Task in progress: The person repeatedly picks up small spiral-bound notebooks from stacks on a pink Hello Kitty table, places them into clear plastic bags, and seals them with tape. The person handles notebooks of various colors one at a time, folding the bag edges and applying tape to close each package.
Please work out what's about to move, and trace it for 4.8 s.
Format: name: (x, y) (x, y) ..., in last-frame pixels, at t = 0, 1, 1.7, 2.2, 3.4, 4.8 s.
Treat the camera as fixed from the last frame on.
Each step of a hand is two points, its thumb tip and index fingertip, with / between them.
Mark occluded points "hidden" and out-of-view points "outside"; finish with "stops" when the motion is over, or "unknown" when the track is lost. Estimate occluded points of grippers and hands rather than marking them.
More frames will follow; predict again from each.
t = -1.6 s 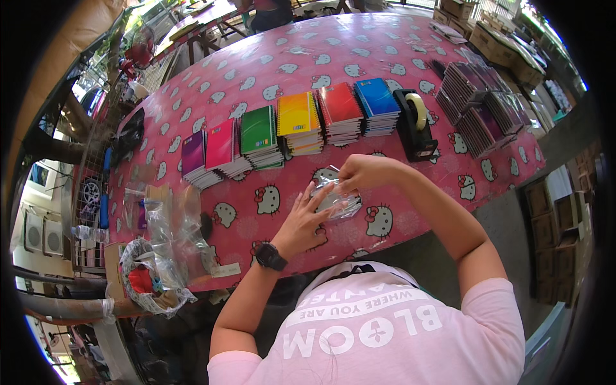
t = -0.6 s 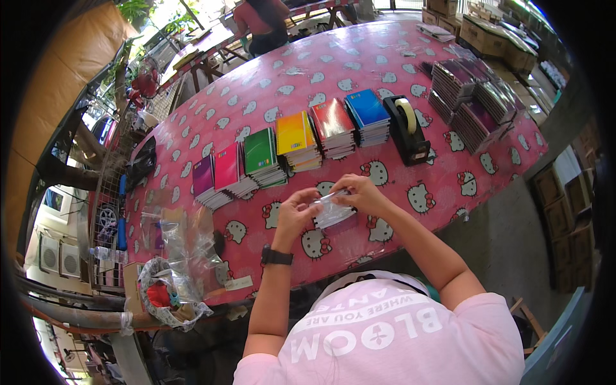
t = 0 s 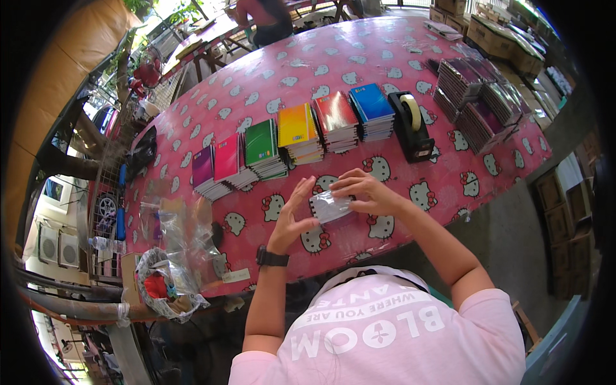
plastic-wrapped notebook bundle: (331, 206) (333, 211) (332, 212) (334, 212) (327, 212) (363, 212)
left hand: (323, 212)/(320, 186) (340, 228)/(338, 207) (349, 232)/(339, 209) (355, 237)/(344, 208) (333, 232)/(340, 209) (370, 234)/(352, 205)
right hand: (348, 210)/(333, 196) (332, 199)/(335, 196) (431, 145)/(432, 148) (329, 203)/(342, 190) (372, 186)/(374, 186) (427, 156)/(426, 157)

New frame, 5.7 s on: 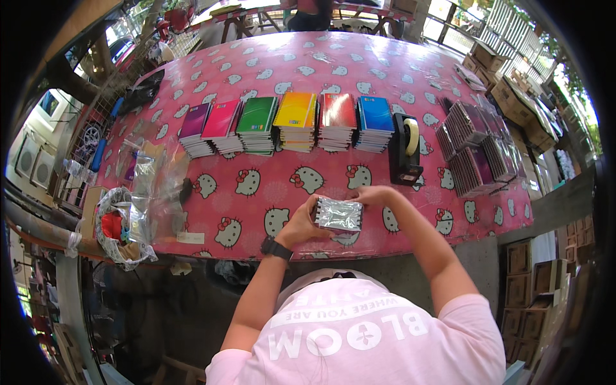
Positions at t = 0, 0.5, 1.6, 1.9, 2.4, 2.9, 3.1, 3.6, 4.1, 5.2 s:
plastic-wrapped notebook bundle: (339, 215) (393, 197) (478, 160) stops
clear plastic wrapping sheet: hidden hidden hidden (108, 219) (152, 199) (231, 207) (246, 203) (255, 205) (269, 213) (281, 224)
purple spiral notebook: (193, 120) (193, 120) (193, 120) (193, 120) (193, 120) (193, 120) (193, 120) (193, 120) (193, 120) (180, 145)
left hand: (334, 234)/(329, 200) (378, 207)/(367, 183) (370, 201)/(389, 203) (278, 196)/(305, 191) (178, 237)/(173, 234) (251, 223)/(243, 196) (259, 231)/(260, 198) (251, 223)/(240, 194) (279, 218)/(275, 192) (194, 175)/(207, 160)
right hand: (342, 203)/(350, 207) (379, 224)/(412, 187) (421, 155)/(398, 121) (222, 207)/(208, 210) (199, 175)/(194, 174) (294, 235)/(291, 229) (276, 227)/(278, 210) (300, 212)/(312, 190) (250, 155)/(247, 140) (199, 138)/(201, 130)

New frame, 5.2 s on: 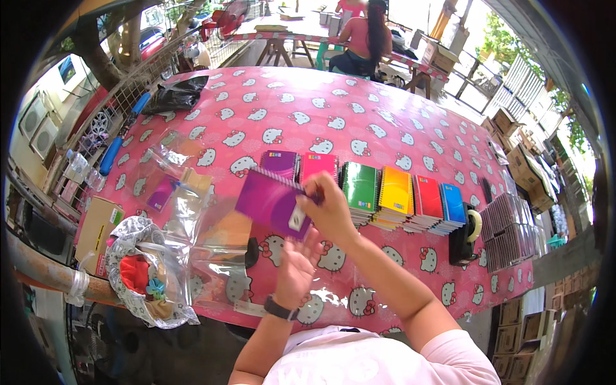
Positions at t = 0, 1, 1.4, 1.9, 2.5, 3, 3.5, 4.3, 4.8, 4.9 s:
purple spiral notebook: (274, 203) (341, 268) (339, 293) (356, 291) (349, 290) (352, 291) (355, 292) (362, 289) hidden hidden
pink spiral notebook: (319, 167) (345, 181) (347, 265) (341, 266) (340, 264) (341, 264) (345, 275) (358, 276) hidden hidden
green spiral notebook: (360, 186) (360, 186) (360, 186) (358, 177) (362, 178) (361, 181) (365, 237) (340, 269) (346, 269) (347, 267)
left hand: (288, 246)/(300, 227) (337, 269)/(338, 258) (339, 258)/(341, 255) (337, 264)/(336, 258) (336, 262)/(336, 257) (335, 262)/(336, 257) (333, 257)/(334, 251) (338, 265)/(338, 260) stops
right hand: (301, 201)/(308, 192) (373, 187)/(372, 178) (356, 279)/(361, 272) (344, 203)/(339, 187) (348, 200)/(340, 192) (347, 203)/(343, 195) (382, 217)/(374, 199) (389, 203)/(385, 185) (404, 210)/(402, 206) (404, 211)/(404, 206)

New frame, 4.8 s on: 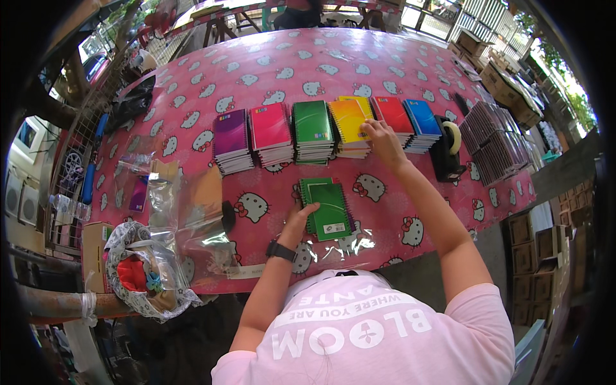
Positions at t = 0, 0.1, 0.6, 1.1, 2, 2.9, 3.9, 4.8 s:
green spiral notebook: (327, 209) (328, 207) (302, 198) (301, 197) (304, 191) (326, 202) (330, 202) hidden
yellow spiral notebook: (350, 120) (351, 122) (330, 211) (334, 212) (346, 198) (340, 202) (332, 208) hidden
red spiral notebook: (393, 115) (393, 115) (393, 115) (389, 115) (332, 215) (346, 208) (333, 214) hidden
blue spiral notebook: (422, 117) (422, 117) (422, 117) (422, 117) (422, 116) (354, 214) (337, 218) (328, 205)
left hand: (316, 203)/(319, 202) (318, 204)/(320, 200) (317, 206)/(321, 200) (322, 207)/(321, 198) (323, 209)/(323, 202) (335, 227)/(319, 192) (335, 225)/(314, 200) (311, 203)/(308, 207)
right hand: (369, 134)/(366, 130) (370, 135)/(367, 130) (338, 189)/(337, 180) (405, 119)/(406, 108) (435, 131)/(434, 124) (347, 228)/(357, 172) (338, 225)/(336, 189) (372, 205)/(368, 192)

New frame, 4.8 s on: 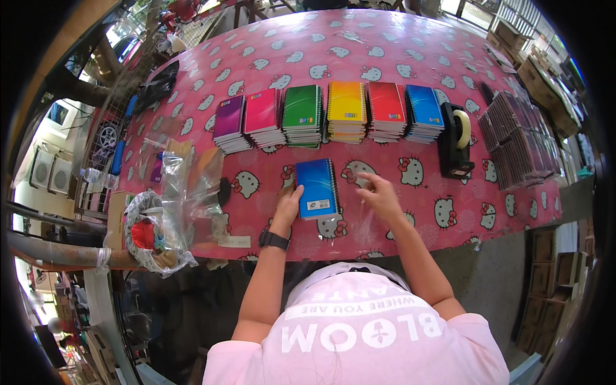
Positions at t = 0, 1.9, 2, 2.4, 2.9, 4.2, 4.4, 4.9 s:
clear plastic wrapping sheet: (346, 218) (306, 225) (307, 225) (321, 210) (322, 198) stops
left hand: (301, 185)/(302, 188) (286, 207)/(282, 201) (289, 208)/(285, 201) (313, 205)/(314, 197) (290, 157)/(290, 153) (333, 202)/(331, 170) unknown
right hand: (358, 193)/(358, 178) (322, 205)/(324, 179) (319, 206)/(323, 181) (312, 187)/(325, 187) (318, 188)/(326, 189) (329, 216)/(320, 186) (362, 226)/(358, 223) (466, 153)/(473, 149)

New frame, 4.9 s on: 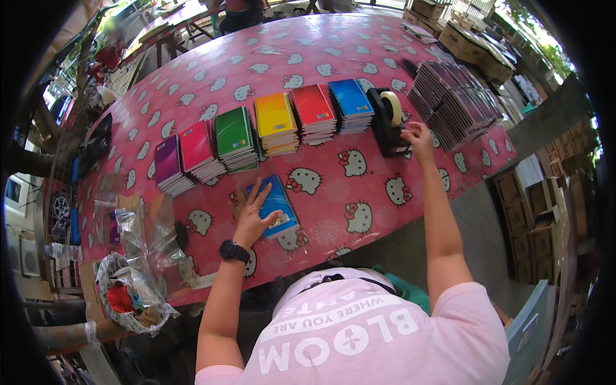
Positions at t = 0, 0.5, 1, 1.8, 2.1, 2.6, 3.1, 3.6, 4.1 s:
blue spiral notebook: (271, 206) (276, 205) (277, 203) (290, 224) (291, 222) (287, 222) stops
left hand: (282, 216)/(270, 185) (288, 215)/(268, 180) (271, 208)/(239, 184) (296, 238)/(263, 198) (303, 236)/(258, 200) (253, 247)/(252, 228) (271, 251)/(272, 217) (277, 253)/(290, 217) (279, 251)/(291, 216)
right hand: (404, 130)/(411, 124) (306, 184)/(310, 179) (302, 207)/(306, 191) (306, 229)/(297, 181) (307, 229)/(298, 183) (323, 225)/(296, 218) (323, 236)/(285, 233) (364, 164)/(357, 148) (406, 133)/(410, 131)

